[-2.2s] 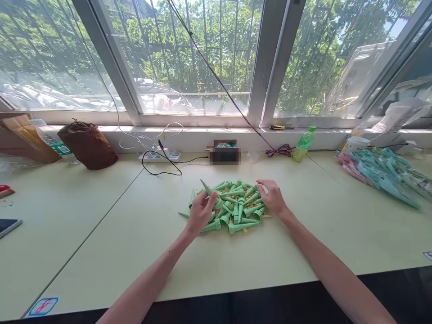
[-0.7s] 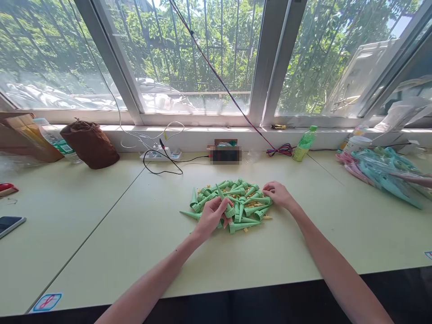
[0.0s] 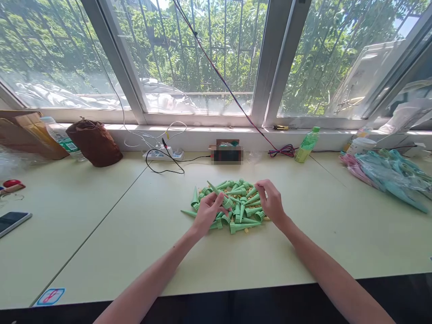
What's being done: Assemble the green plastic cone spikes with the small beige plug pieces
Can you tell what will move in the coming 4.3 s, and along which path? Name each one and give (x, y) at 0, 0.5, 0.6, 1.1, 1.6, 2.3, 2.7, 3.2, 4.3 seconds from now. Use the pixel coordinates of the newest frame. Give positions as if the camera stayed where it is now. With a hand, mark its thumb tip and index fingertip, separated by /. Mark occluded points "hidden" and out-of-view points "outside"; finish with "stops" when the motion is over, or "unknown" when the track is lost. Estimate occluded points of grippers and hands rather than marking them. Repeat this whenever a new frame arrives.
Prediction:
green plastic cone spike: (217, 192) (222, 193) (222, 194) (229, 196) (228, 196) (231, 201) (229, 200) (232, 203) (233, 204)
small beige plug: (254, 186) (235, 199) (235, 201) (235, 209) (236, 209) (237, 206) (236, 205) (237, 208) (240, 206)
left hand: (225, 194)/(229, 200) (228, 197)/(230, 202) (229, 198)/(229, 203) (233, 201)/(229, 208) (232, 204)/(226, 209) (236, 212)/(234, 204) stops
right hand: (260, 187)/(256, 190) (244, 206)/(236, 201) (244, 209)/(235, 204) (241, 213)/(234, 211) (241, 213)/(235, 212) (242, 206)/(238, 206) (242, 209)/(236, 206) (241, 209)/(240, 212) (243, 208)/(243, 213)

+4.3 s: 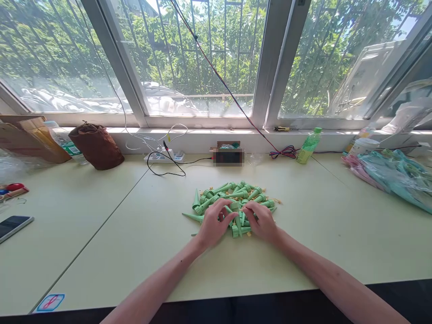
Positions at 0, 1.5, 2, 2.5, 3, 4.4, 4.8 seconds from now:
green plastic cone spike: (235, 206) (237, 209) (237, 204) (238, 211) (240, 208) (231, 180) (229, 166)
small beige plug: (242, 209) (243, 210) (243, 206) (242, 208) (246, 202) (236, 172) (234, 162)
left hand: (236, 212)/(234, 207) (233, 213)/(234, 203) (236, 214)/(236, 202) (234, 215)/(240, 209) (232, 207)/(233, 202) (225, 185)/(232, 185) (232, 163)/(226, 179)
right hand: (245, 210)/(245, 215) (246, 211)/(243, 213) (246, 207)/(244, 212) (245, 209)/(244, 215) (250, 205)/(246, 208) (233, 175)/(242, 184) (238, 162)/(238, 172)

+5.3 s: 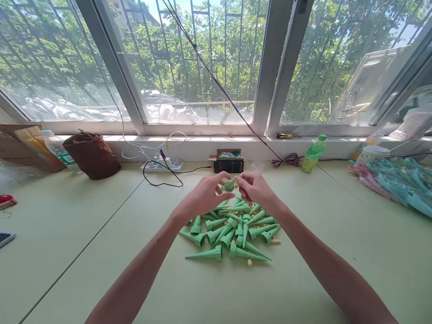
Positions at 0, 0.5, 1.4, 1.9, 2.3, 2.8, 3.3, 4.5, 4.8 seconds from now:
small beige plug: (236, 181) (232, 185) (236, 178) (241, 173) (236, 180) (239, 176) (237, 179) (238, 178) (240, 182)
left hand: (235, 194)/(232, 182) (234, 192)/(231, 188) (237, 190)/(234, 199) (231, 180)/(229, 192) (236, 190)/(231, 198) (230, 179)/(228, 193) (236, 184)/(236, 199) (235, 181)/(239, 197) (242, 195)/(235, 195)
right hand: (232, 176)/(240, 186) (230, 182)/(238, 193) (236, 179)/(241, 189) (241, 171)/(244, 183) (237, 177)/(242, 188) stops

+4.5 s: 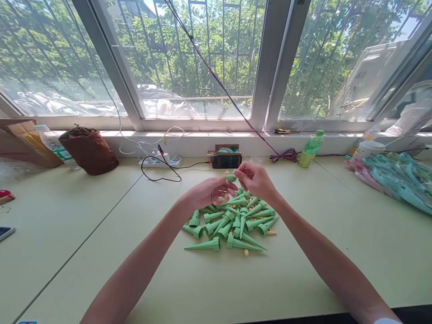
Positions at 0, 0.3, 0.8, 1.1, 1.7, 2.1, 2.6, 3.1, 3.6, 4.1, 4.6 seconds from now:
left hand: (231, 176)/(236, 191) (239, 189)/(232, 189) (228, 170)/(233, 193) (235, 178)/(234, 190) (237, 180)/(235, 177) (233, 169)/(239, 195) (237, 175)/(234, 185) (233, 183)/(232, 176) (235, 176)/(234, 187) (236, 183)/(232, 187) (231, 172)/(232, 182)

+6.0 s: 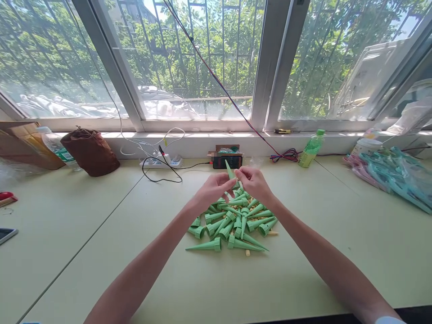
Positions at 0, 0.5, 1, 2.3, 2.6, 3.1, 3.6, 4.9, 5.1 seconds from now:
left hand: (241, 180)/(237, 186) (237, 184)/(241, 178) (238, 175)/(241, 188) (235, 175)/(240, 181) (242, 185)/(243, 184) (237, 181)/(234, 174) (239, 176)/(240, 185) (239, 174)/(240, 186) (242, 182)/(235, 186)
right hand: (234, 170)/(244, 182) (233, 170)/(243, 177) (237, 166)/(243, 174) (235, 166)/(243, 175) (235, 167)/(243, 176) (237, 164)/(245, 173) (236, 166)/(243, 175) (233, 170)/(241, 178) (232, 171)/(241, 180)

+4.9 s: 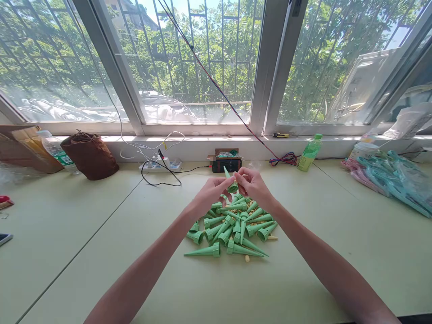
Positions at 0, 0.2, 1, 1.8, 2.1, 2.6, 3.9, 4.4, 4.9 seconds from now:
green plastic cone spike: (230, 181) (230, 177) (233, 182) (238, 183) (237, 181) (234, 185) (240, 186) (236, 182) (234, 183)
left hand: (238, 178)/(239, 190) (242, 186)/(234, 190) (235, 178)/(237, 192) (236, 188)/(238, 185) (232, 185)/(232, 181) (235, 178)/(238, 188) (234, 190)/(243, 184) (234, 183)/(231, 177) (241, 185)/(233, 188)

